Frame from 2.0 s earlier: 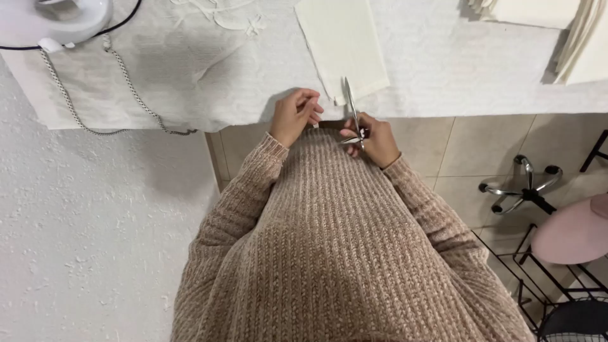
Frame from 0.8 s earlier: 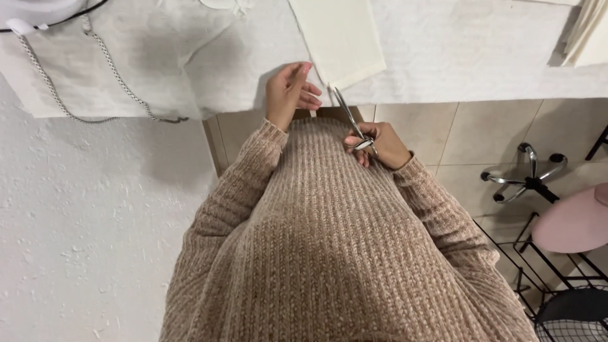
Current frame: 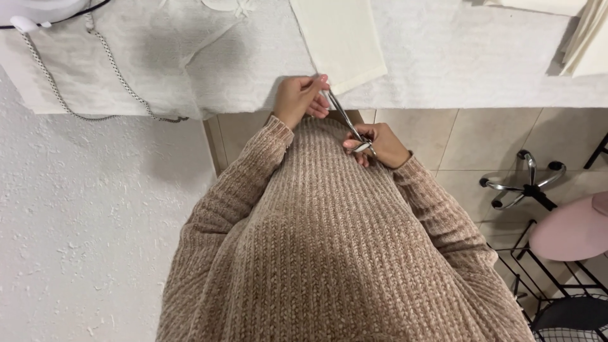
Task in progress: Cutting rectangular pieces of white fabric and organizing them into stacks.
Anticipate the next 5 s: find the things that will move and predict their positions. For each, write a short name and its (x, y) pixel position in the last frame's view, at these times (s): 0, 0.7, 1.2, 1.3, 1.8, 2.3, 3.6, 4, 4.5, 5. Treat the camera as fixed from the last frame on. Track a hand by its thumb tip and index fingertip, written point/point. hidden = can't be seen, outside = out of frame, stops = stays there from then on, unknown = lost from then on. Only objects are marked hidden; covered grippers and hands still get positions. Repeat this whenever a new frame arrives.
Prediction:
metal scissors: (351, 127) (350, 123) (349, 124) (352, 125) (350, 122) (342, 116) (337, 102) (336, 97) (334, 84) (332, 73)
white fabric rectangle: (340, 40) (340, 37) (338, 37) (337, 35) (339, 34) (342, 36) (339, 35) (338, 35) (342, 30) (346, 29)
left hand: (322, 76)/(326, 85) (301, 84)/(304, 83) (323, 74)/(325, 81) (325, 79)/(325, 82) (323, 86)/(321, 83) (323, 88)/(322, 85) (323, 91)/(324, 87) (321, 92)/(324, 88) (327, 94)/(327, 89) (328, 96)/(328, 91)
right hand: (348, 144)/(349, 141) (342, 135)/(343, 134) (344, 139)/(345, 137) (350, 142)/(351, 139) (344, 137)/(346, 137) (332, 132)/(338, 129) (321, 114)/(332, 120) (322, 110)/(333, 115) (322, 98)/(334, 105) (318, 83)/(332, 94)

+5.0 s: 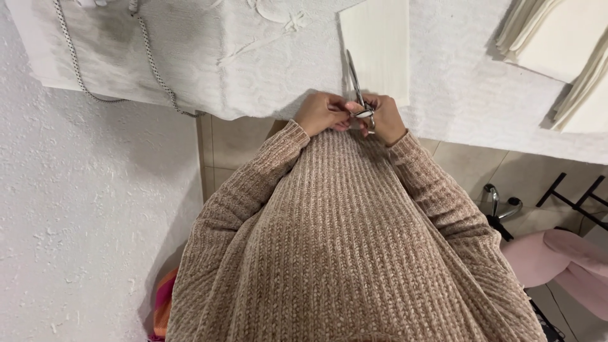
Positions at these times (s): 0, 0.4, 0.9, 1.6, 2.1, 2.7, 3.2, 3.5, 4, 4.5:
metal scissors: (358, 93) (358, 86) (359, 74) (358, 60) (374, 94) (356, 94) (357, 91) (356, 94) (341, 84) (339, 75)
white fabric rectangle: (376, 55) (377, 54) (381, 54) (385, 50) (375, 37) (375, 37) (354, 34) (363, 34) (372, 40) (371, 43)
thin white fabric strip: (347, 87) (347, 83) (347, 81) (344, 67) (264, 40) hidden hidden hidden hidden hidden
left hand: (347, 114)/(346, 109) (347, 117)/(348, 111) (346, 119)/(347, 112) (343, 113)/(344, 105) (238, 58)/(233, 40) (331, 19)/(324, 17) (313, 19)/(301, 19) (325, 13)/(320, 9) (331, 26)/(323, 7) (332, 29)/(320, 15)
right hand: (344, 101)/(355, 112) (342, 98)/(353, 108) (343, 82)/(355, 96) (343, 70)/(353, 83) (369, 103)/(365, 108) (354, 103)/(350, 111) (351, 96)/(349, 105) (352, 97)/(347, 105) (338, 90)/(336, 95) (335, 79)/(333, 83)

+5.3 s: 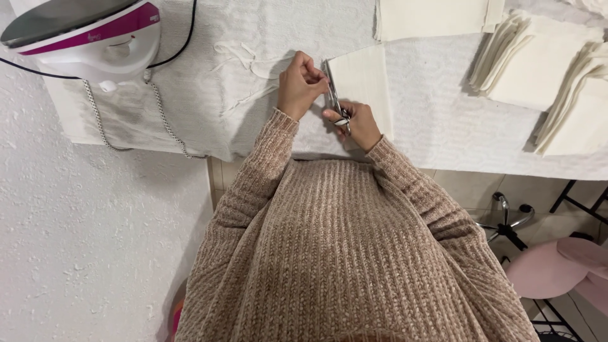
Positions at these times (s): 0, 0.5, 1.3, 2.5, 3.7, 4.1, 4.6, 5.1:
metal scissors: (335, 100) (338, 107) (423, 97) (423, 97) (423, 97) (423, 97) (419, 102) (395, 122)
white fabric rectangle: (361, 95) (360, 94) (360, 85) outside outside hidden hidden hidden
white fabric rectangle: (437, 17) (437, 17) (437, 17) outside (478, 20) (392, 101) (336, 129) (350, 166)
left hand: (327, 83)/(314, 71) (314, 91)/(306, 80) (361, 49)/(357, 45) outside (324, 36)/(325, 33) (311, 68)/(316, 78) (338, 145)/(339, 119) (321, 149)/(309, 137)
right hand: (326, 113)/(327, 118) (322, 122)/(336, 125) (370, 111)/(403, 76) outside (437, 72)/(441, 67) (356, 149)/(362, 140) (418, 116)/(428, 112) (396, 142)/(390, 140)

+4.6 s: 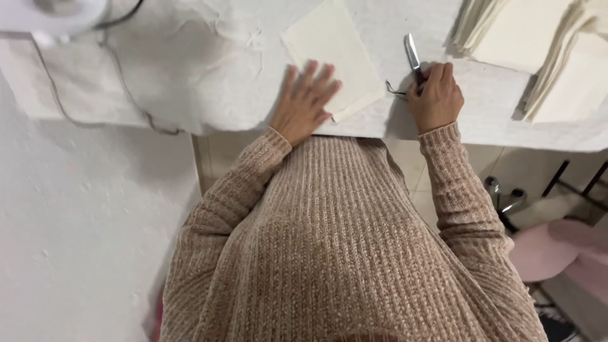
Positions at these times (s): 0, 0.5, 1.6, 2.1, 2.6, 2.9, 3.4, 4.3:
metal scissors: (417, 73) (392, 94) (362, 131) (360, 127) (359, 126) (360, 127) (361, 121) (366, 117)
white fabric rectangle: (333, 59) (350, 105) (350, 105) (363, 93) (363, 92) (362, 91) (363, 87) (363, 82)
left hand: (333, 110)/(335, 78) (315, 117)/(302, 102) (335, 112)/(335, 110) (346, 112)/(344, 111) (348, 115)/(347, 114) (349, 116)/(348, 115) (346, 110)/(345, 110) (348, 109)/(348, 106)
right hand: (418, 79)/(429, 72) (396, 105)/(390, 104) (363, 158)/(364, 152) (359, 153)/(361, 148) (358, 151)/(363, 148) (358, 152)/(365, 151) (357, 142)/(363, 142) (359, 144)/(365, 142)

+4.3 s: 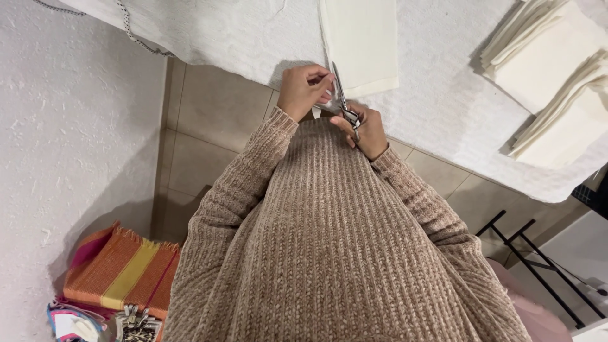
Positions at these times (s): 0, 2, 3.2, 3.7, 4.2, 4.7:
metal scissors: (344, 103) (346, 73) (348, 42) (374, 43) (410, 78) (481, 75)
white fabric rectangle: (361, 44) (368, 44) (379, 42) (372, 47) (372, 38) (395, 63)
thin white fabric strip: (329, 62) (334, 66) (338, 56) (308, 46) hidden hidden
left hand: (332, 81)/(333, 78) (334, 95)/(336, 92) (339, 102)/(340, 96) (281, 33)/(283, 31) outside (342, 48)/(339, 40)
right hand: (333, 121)/(338, 122) (331, 87)/(342, 96) (335, 58)/(345, 66) (353, 56)/(365, 47) (396, 84)/(415, 82) (442, 77)/(470, 69)

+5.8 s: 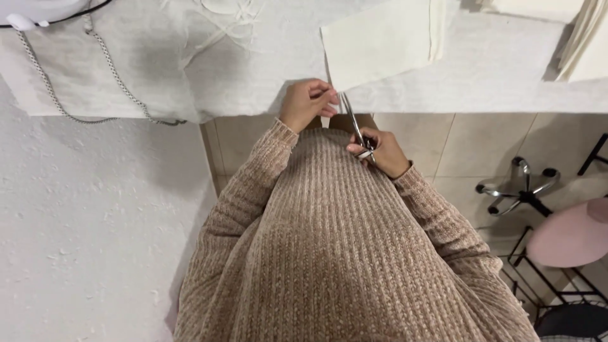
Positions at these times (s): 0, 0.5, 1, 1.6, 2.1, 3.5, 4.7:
metal scissors: (356, 131) (465, 26) outside outside outside outside (333, 70)
white fabric rectangle: (382, 41) (385, 39) outside outside outside outside hidden
left hand: (330, 89)/(331, 87) (347, 57)/(337, 70) outside outside outside outside (306, 26)/(307, 26)
right hand: (350, 147)/(355, 140) (480, 7)/(465, 10) outside outside outside outside (326, 85)/(331, 86)

